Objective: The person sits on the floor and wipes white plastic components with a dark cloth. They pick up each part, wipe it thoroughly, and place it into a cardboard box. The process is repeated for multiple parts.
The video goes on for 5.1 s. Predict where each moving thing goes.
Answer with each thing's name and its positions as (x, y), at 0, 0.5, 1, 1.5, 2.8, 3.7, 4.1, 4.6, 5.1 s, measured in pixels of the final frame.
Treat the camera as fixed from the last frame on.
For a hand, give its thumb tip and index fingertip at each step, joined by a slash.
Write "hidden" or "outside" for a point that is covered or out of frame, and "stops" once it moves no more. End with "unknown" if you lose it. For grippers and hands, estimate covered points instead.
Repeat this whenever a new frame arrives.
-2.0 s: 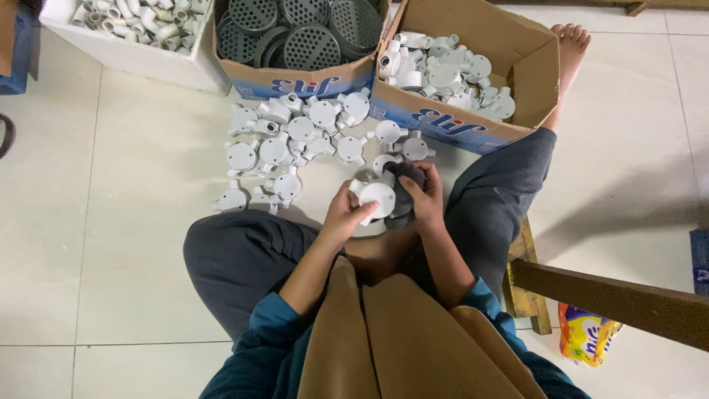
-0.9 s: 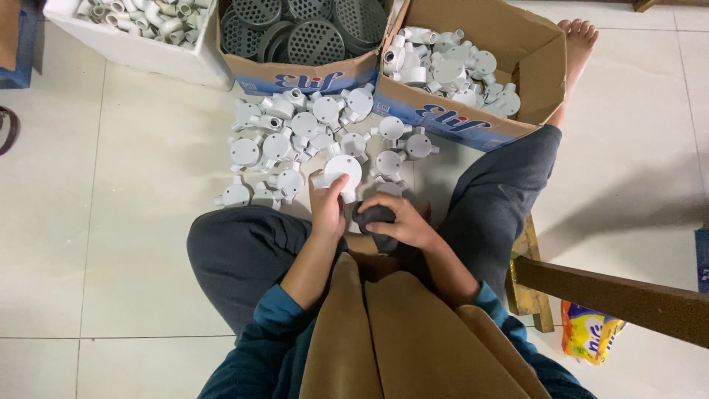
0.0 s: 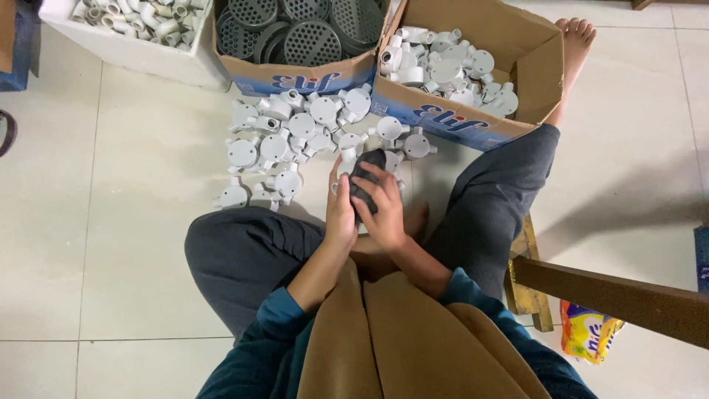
dark cloth: (367, 181) (370, 201) (368, 192) (368, 189) (386, 185) (416, 189) (414, 177) (383, 196) (391, 199)
white round junction box: (348, 177) (350, 184) (348, 182) (350, 180) (389, 60) (406, 69) stops
white round junction box: (386, 187) (386, 187) (386, 187) (386, 187) (386, 187) (386, 187) (370, 191) (327, 184) (327, 183)
white round junction box: (390, 162) (390, 162) (390, 162) (390, 162) (390, 162) (390, 162) (390, 162) (353, 191) (353, 195)
white round junction box: (415, 145) (415, 145) (415, 145) (415, 145) (415, 145) (415, 145) (416, 144) (380, 161) (366, 165)
white round junction box: (389, 127) (389, 127) (389, 127) (389, 127) (389, 127) (389, 127) (389, 127) (382, 132) (375, 132)
left hand: (340, 176)/(337, 156) (322, 167)/(324, 164) (354, 183)/(358, 155) (342, 166)/(362, 164) (399, 67)/(381, 47) (368, 210)/(384, 186) (350, 212)/(365, 199) (320, 201)/(315, 170) (339, 196)/(314, 173)
right hand: (353, 194)/(353, 177) (375, 185)/(378, 168) (358, 199)/(355, 182) (356, 201)/(354, 185) (404, 166)/(406, 166) (438, 167)/(426, 167) (421, 159)/(432, 140) (386, 175)/(392, 158) (404, 182)/(403, 173)

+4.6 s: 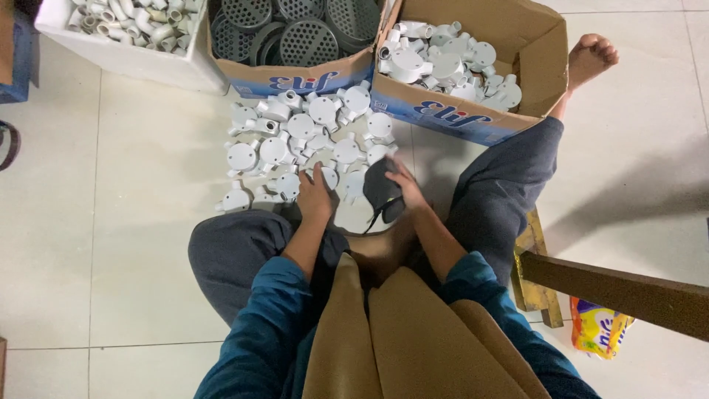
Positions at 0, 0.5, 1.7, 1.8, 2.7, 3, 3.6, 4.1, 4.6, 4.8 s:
dark cloth: (383, 188) (392, 191) (373, 201) (372, 201) (370, 198) (362, 189) (366, 196) (380, 193) (376, 195) (382, 176)
white round junction box: (326, 177) (325, 176) (345, 189) (345, 187) (342, 189) (335, 187) (334, 174) (332, 170) (342, 180) (337, 178)
left hand: (322, 196)/(316, 166) (340, 190)/(315, 168) (355, 191)/(333, 165) (358, 194)/(338, 172) (351, 190)/(340, 171) (337, 176)/(329, 172) (340, 183)/(327, 162) (338, 181)/(324, 161) (343, 182)/(340, 173) (337, 177)/(336, 174)
right hand: (385, 168)/(391, 152) (404, 175)/(403, 166) (368, 181)/(369, 172) (367, 180)/(371, 169) (365, 193)/(368, 175) (359, 203)/(354, 187) (373, 185)/(374, 163) (368, 190)/(376, 170) (370, 198)/(367, 172) (375, 180)/(393, 155)

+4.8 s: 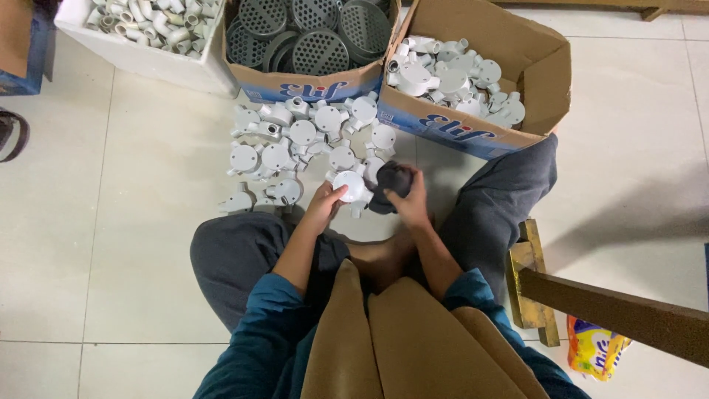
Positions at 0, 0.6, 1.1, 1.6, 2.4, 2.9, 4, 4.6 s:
dark cloth: (390, 186) (381, 208) (375, 202) (383, 205) (384, 210) (375, 206) (385, 209) (371, 209)
white round junction box: (348, 186) (353, 197) (353, 198) (361, 192) (351, 195) (358, 219) (359, 194) (354, 209)
left hand: (345, 186)/(344, 182) (354, 189)/(351, 182) (363, 198)/(349, 180) (361, 201)/(369, 194) (345, 184)/(348, 177) (363, 201)/(364, 198) (363, 198)/(356, 188) (354, 196)/(352, 200)
right hand: (383, 190)/(402, 166) (380, 185)/(383, 173) (363, 193)/(375, 172) (378, 185)/(381, 177) (377, 203)/(376, 189) (365, 203)/(364, 187) (381, 187)/(381, 184) (358, 201)/(357, 186)

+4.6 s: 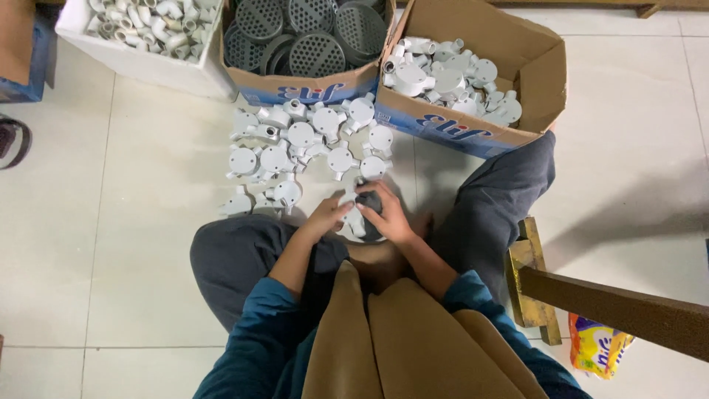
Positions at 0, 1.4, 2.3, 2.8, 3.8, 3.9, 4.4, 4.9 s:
dark cloth: (370, 212) (373, 208) (369, 201) (368, 196) (385, 191) (385, 190) (405, 186) (398, 190)
white round junction box: (353, 212) (353, 208) (354, 201) (348, 189) (362, 185) (365, 183) (389, 118) (412, 59)
left hand: (353, 199)/(351, 202) (363, 210)/(359, 200) (344, 183)/(357, 179) (350, 178)/(356, 167) (377, 181)/(369, 157) (375, 178)/(372, 166) (371, 93)/(391, 109) (411, 91)/(407, 46)
right hand: (357, 204)/(356, 189) (363, 198)/(358, 183) (360, 187)/(366, 171) (355, 194)/(361, 173) (383, 180)/(385, 163) (376, 184)/(380, 165) (428, 164)/(429, 166) (419, 158)/(409, 158)

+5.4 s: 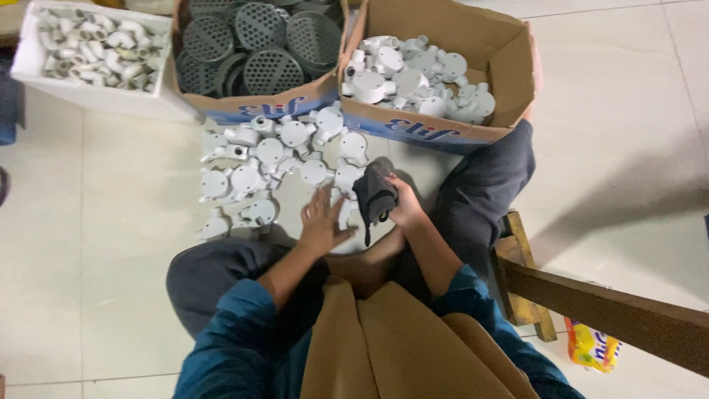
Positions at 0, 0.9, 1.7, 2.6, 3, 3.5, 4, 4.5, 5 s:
dark cloth: (376, 193) (380, 205) (354, 209) (360, 206) (343, 210) (377, 199) (371, 207) (340, 218) (347, 232)
white round junction box: (348, 212) (324, 208) (303, 238) (309, 261) (275, 238) (313, 240) (300, 261) (281, 236) (302, 221)
left hand: (354, 233)/(343, 196) (347, 211)/(327, 192) (333, 237)/(326, 192) (347, 231)/(355, 230) (302, 210)/(283, 197) (344, 225)/(324, 193) (343, 237)/(317, 221) (284, 205)/(292, 186) (302, 217)/(307, 198)
right hand: (383, 179)/(375, 172) (393, 190)/(381, 196) (365, 212)/(341, 187) (348, 201)/(352, 183) (357, 203)/(344, 182) (385, 186)/(380, 175) (373, 190)/(372, 176) (332, 233)/(345, 194) (340, 252)/(339, 232)

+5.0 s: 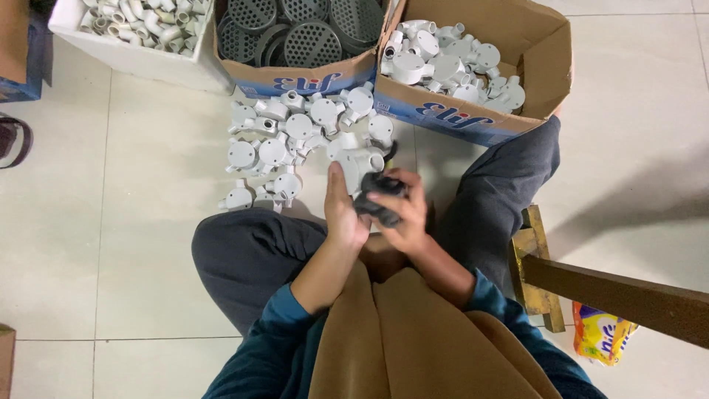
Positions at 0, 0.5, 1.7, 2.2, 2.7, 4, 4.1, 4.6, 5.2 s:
dark cloth: (380, 196) (398, 175) (388, 203) (387, 208) (403, 184) (387, 195) (388, 189) (375, 185) (386, 176)
white round junction box: (354, 168) (360, 187) (352, 203) (358, 214) (371, 184) (358, 191) (356, 190) (354, 187) (357, 192)
left hand: (333, 181)/(336, 165) (355, 168)/(361, 159) (335, 154)/(342, 148) (372, 170)/(351, 139) (377, 195)/(356, 161) (365, 187)/(355, 166) (375, 205)/(358, 152) (347, 178)/(355, 143) (368, 194)/(362, 147)
right hand: (371, 216)/(372, 196) (394, 189)/(391, 168) (376, 207)/(372, 190) (369, 206)/(377, 176) (380, 189)/(396, 162) (379, 195)/(373, 175) (377, 191)/(374, 171) (360, 194)/(365, 161) (376, 178)/(378, 157)

